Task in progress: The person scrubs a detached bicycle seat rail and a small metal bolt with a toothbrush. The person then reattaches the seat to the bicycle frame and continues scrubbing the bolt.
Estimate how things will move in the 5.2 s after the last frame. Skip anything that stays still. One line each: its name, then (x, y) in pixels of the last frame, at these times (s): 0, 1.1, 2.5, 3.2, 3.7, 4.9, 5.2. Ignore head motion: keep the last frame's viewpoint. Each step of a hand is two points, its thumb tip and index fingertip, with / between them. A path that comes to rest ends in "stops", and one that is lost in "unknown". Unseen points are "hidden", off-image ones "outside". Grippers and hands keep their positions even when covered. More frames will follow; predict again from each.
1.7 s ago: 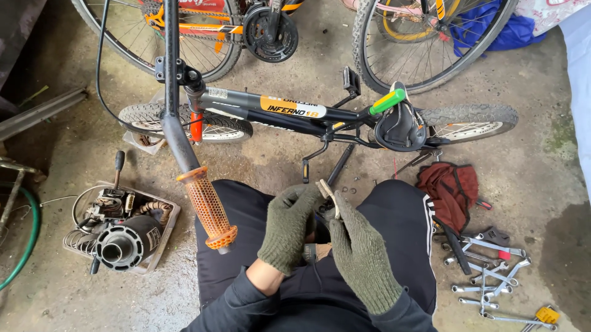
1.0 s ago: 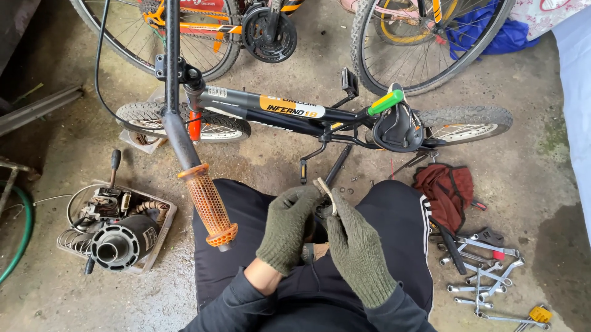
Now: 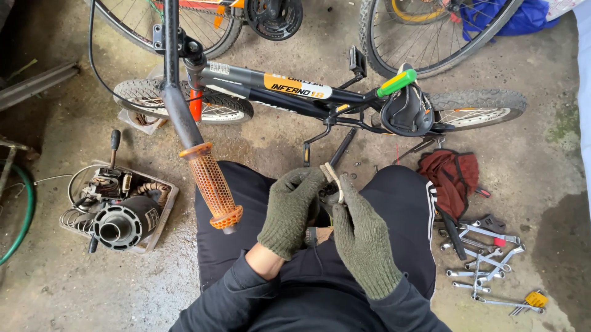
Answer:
cream toothbrush: (336, 181) (367, 181) (367, 183) (343, 186) (339, 182) stops
left hand: (320, 176)/(327, 179) (327, 183)/(334, 187) (332, 198)/(342, 199) (326, 187)/(336, 188) (322, 183)/(332, 182) (323, 178)/(333, 179) (324, 177)/(334, 180)
right hand: (335, 213)/(342, 182) (354, 204)/(364, 180) (353, 205)/(356, 170) (345, 210)/(347, 179) (340, 206)/(343, 177) (340, 205)/(345, 176) (338, 208)/(343, 183)

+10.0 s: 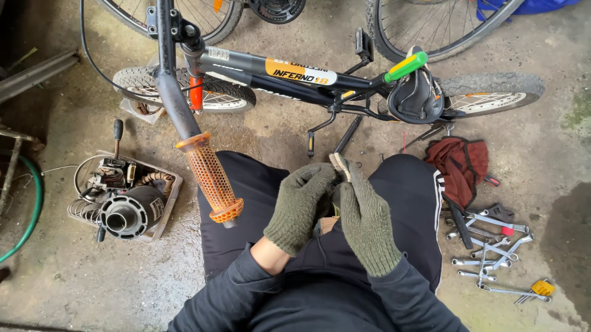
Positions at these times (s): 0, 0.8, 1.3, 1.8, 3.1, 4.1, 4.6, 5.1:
cream toothbrush: (344, 168) (346, 172) (356, 174) (343, 190) (344, 171) (352, 162) (343, 170) (341, 165)
small metal bolt: hidden (324, 161) (340, 179) hidden (329, 166) (334, 167) hidden hidden
left hand: (328, 172)/(337, 172) (315, 168)/(324, 166) (331, 181)/(343, 184) (331, 181)/(340, 171) (331, 174)/(341, 181) (329, 173)/(337, 176) (327, 175)/(337, 178) (330, 174)/(335, 171)
right hand: (344, 194)/(350, 167) (346, 195)/(351, 170) (345, 190)/(350, 175) (341, 190)/(348, 176) (349, 183)/(355, 172) (357, 177)/(358, 165) (347, 183)/(353, 170) (345, 181)/(348, 163)

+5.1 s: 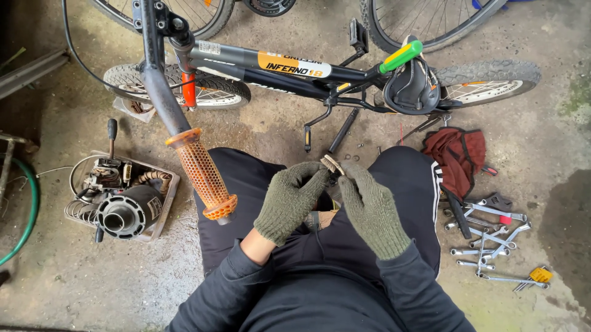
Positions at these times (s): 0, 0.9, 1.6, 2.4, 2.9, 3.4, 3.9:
left hand: (324, 175)/(329, 172) (328, 165)/(324, 181) (322, 166)/(321, 166) (321, 168)/(328, 167) (320, 170)/(326, 170) (321, 171)/(329, 168) (327, 161)/(327, 172)

